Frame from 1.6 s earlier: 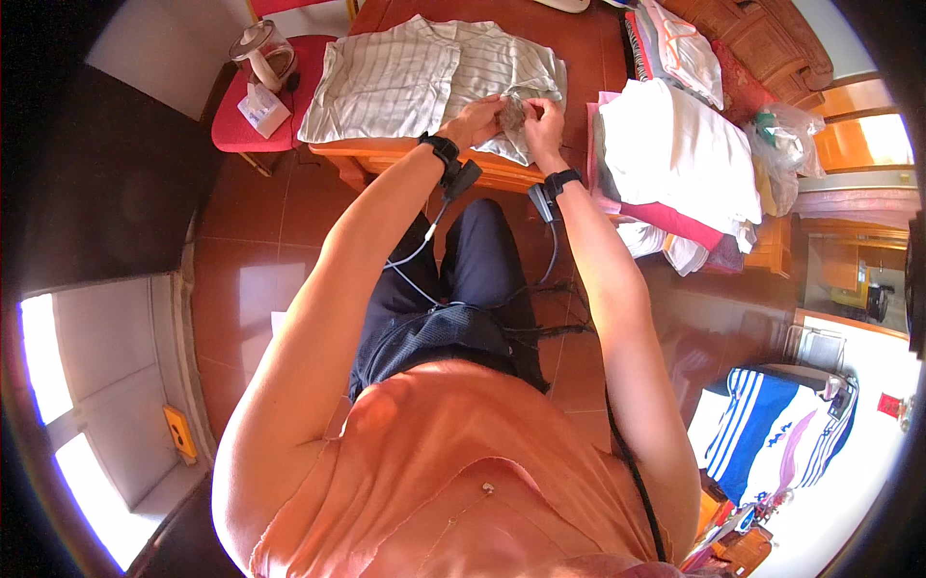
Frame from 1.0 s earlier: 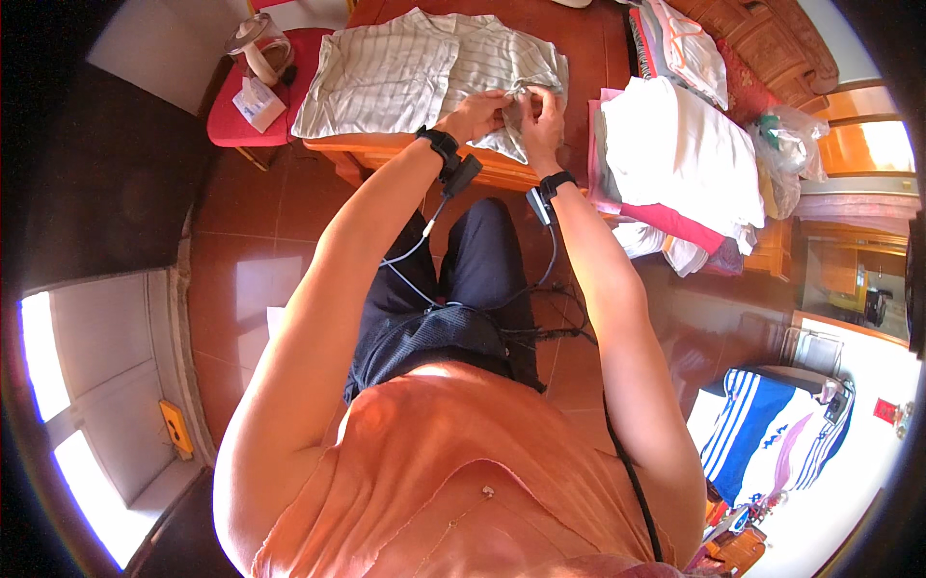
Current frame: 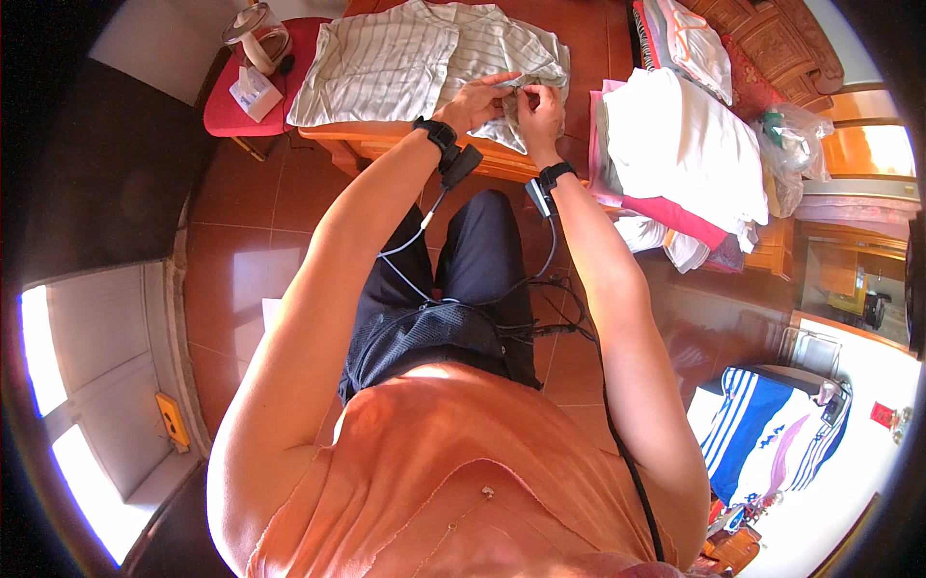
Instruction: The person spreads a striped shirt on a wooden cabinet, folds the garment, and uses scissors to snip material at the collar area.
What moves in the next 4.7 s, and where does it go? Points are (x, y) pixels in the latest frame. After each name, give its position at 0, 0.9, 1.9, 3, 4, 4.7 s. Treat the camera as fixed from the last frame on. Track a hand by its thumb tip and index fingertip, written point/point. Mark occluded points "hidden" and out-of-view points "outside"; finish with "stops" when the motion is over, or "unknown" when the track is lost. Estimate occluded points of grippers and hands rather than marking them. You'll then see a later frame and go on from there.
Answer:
striped shirt: (433, 66) (432, 66) (431, 68) (425, 60) (442, 69) (459, 68)
left hand: (510, 82)/(520, 71) (513, 85)/(517, 82) (513, 83)/(515, 83) (511, 88)/(517, 81) (383, 119)/(392, 103) (395, 138)/(388, 96)
right hand: (521, 90)/(527, 87) (527, 81)/(534, 77) (530, 82)/(537, 82) (537, 78)/(539, 79) (545, 155)/(543, 134) (521, 142)/(542, 113)

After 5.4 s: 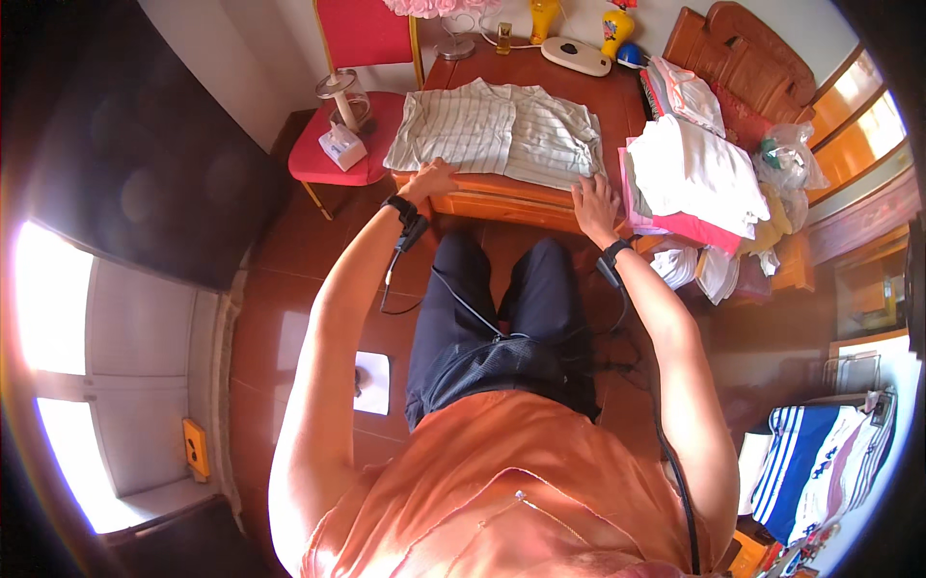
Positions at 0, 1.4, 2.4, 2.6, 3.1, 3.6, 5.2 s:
striped shirt: (498, 131) (506, 140) (499, 133) (503, 143) (483, 227) (495, 126) (510, 148)
left hand: (458, 182)/(454, 162) (431, 116)/(422, 116) (443, 140)/(434, 121) (429, 151)/(428, 144) (390, 186)/(397, 189) (424, 62)/(428, 46) (446, 200)/(460, 167)
right hand: (572, 185)/(582, 169) (580, 140)/(584, 139) (576, 174)/(575, 167) (579, 182)/(581, 176) (622, 255)/(606, 243) (597, 68)/(614, 64) (543, 211)/(548, 171)

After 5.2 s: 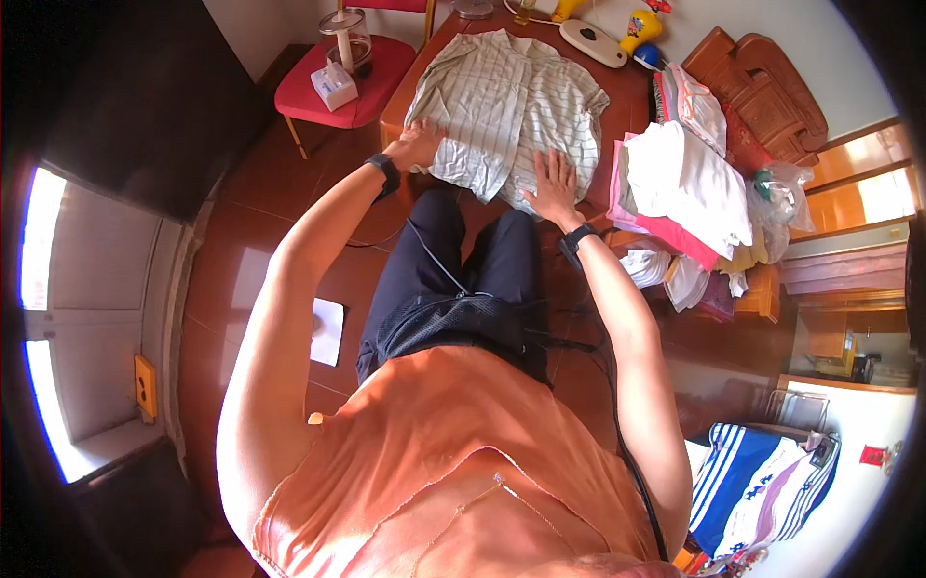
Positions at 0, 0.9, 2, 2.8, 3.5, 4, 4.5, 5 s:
striped shirt: (506, 116) (512, 117) (476, 58) (476, 58) (476, 58) (476, 58) (476, 58) hidden
left hand: (428, 156)/(449, 125) (434, 151)/(438, 127) (456, 188)/(456, 200) (282, 138)/(291, 150) (124, 239)/(137, 242) (88, 370)/(93, 365) (153, 502)/(154, 491) outside
right hand: (524, 184)/(539, 146) (523, 182)/(539, 145) (527, 186)/(533, 175) (383, 170)/(375, 172) (177, 201)/(187, 210) (101, 320)/(109, 317) (123, 443)/(131, 441) (156, 536)/(163, 535)

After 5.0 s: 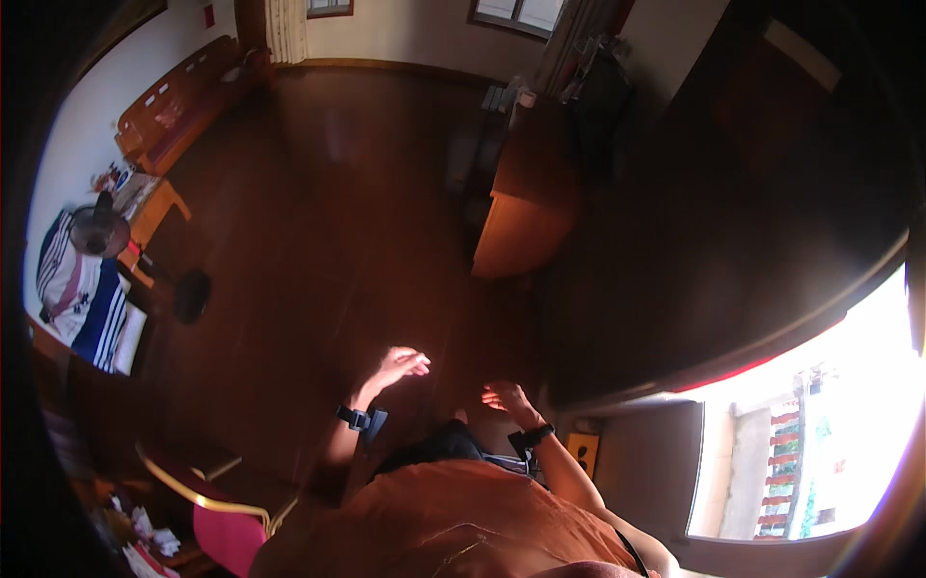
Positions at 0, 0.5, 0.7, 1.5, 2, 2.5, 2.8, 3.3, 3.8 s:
left hand: (421, 351)/(426, 359) (410, 232)/(413, 236) (378, 210)/(377, 216) (400, 103)/(401, 108) (399, 81)/(400, 86) (418, 50)/(419, 54) (455, 43)/(458, 47) (480, 35)/(483, 36) (494, 30)/(495, 30)
right hand: (495, 383)/(486, 383) (482, 241)/(476, 245) (457, 214)/(453, 222) (444, 142)/(440, 145) (451, 90)/(447, 92) (464, 65)/(461, 67) (492, 61)/(489, 64) (530, 53)/(528, 55) (588, 75)/(594, 73)

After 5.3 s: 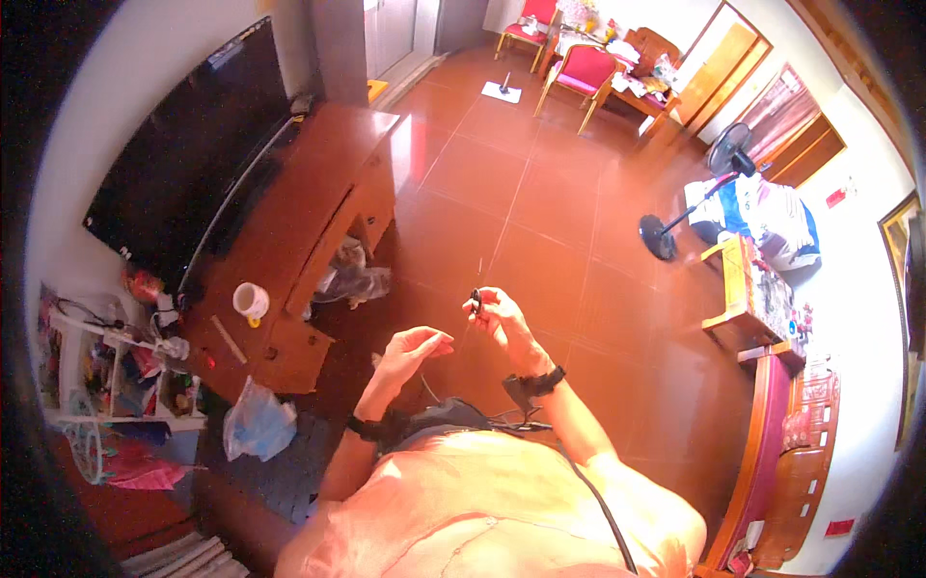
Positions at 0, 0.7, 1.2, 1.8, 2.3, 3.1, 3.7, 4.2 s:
small black-handled scissors: (476, 295) (544, 191) (545, 125) (549, 77) (558, 53) (568, 39) (571, 26) (581, 24)
left hand: (440, 334)/(450, 337) (498, 159)/(502, 167) (537, 107)/(539, 114) (524, 54)/(526, 60) (540, 28)/(540, 33) (567, 20)/(567, 23) (572, 17)/(571, 20) (564, 15)/(563, 18)
right hand: (485, 297)/(478, 292) (546, 186)/(536, 191) (549, 122)/(539, 129) (551, 72)/(544, 78) (560, 49)/(553, 53) (571, 38)/(564, 39) (573, 25)/(568, 27) (580, 22)/(578, 25)

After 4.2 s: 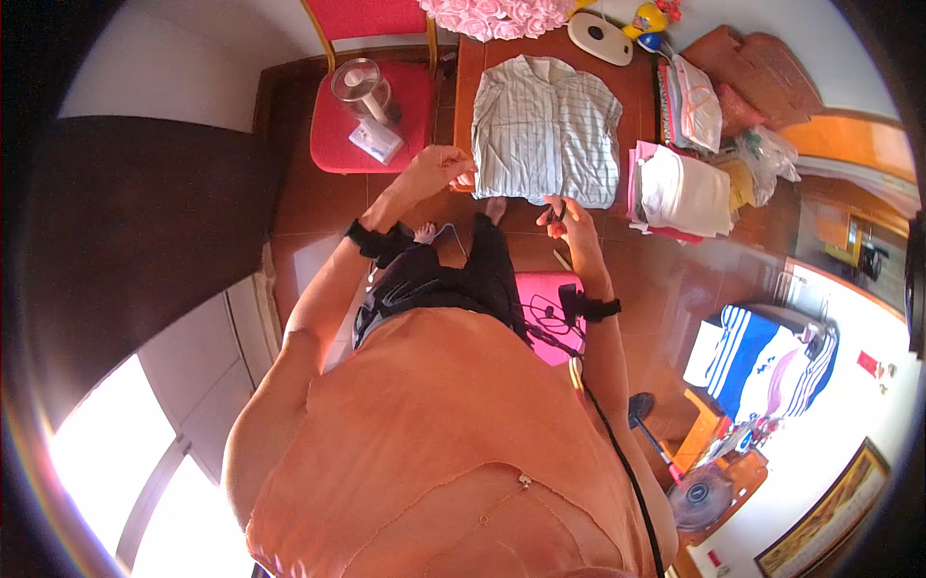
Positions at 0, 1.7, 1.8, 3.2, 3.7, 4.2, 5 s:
small black-handled scissors: (557, 214) (492, 156) (491, 155) (500, 160) stops
left hand: (472, 159)/(472, 165) (459, 143)/(461, 140) (460, 144)/(463, 141) (483, 149)/(467, 142) (465, 151)/(462, 146) stops
right hand: (557, 194)/(546, 199) (492, 153)/(484, 140) (492, 152)/(484, 140) (497, 163)/(493, 152) (496, 162)/(492, 151) (498, 158)/(492, 149) (504, 156)/(495, 148)

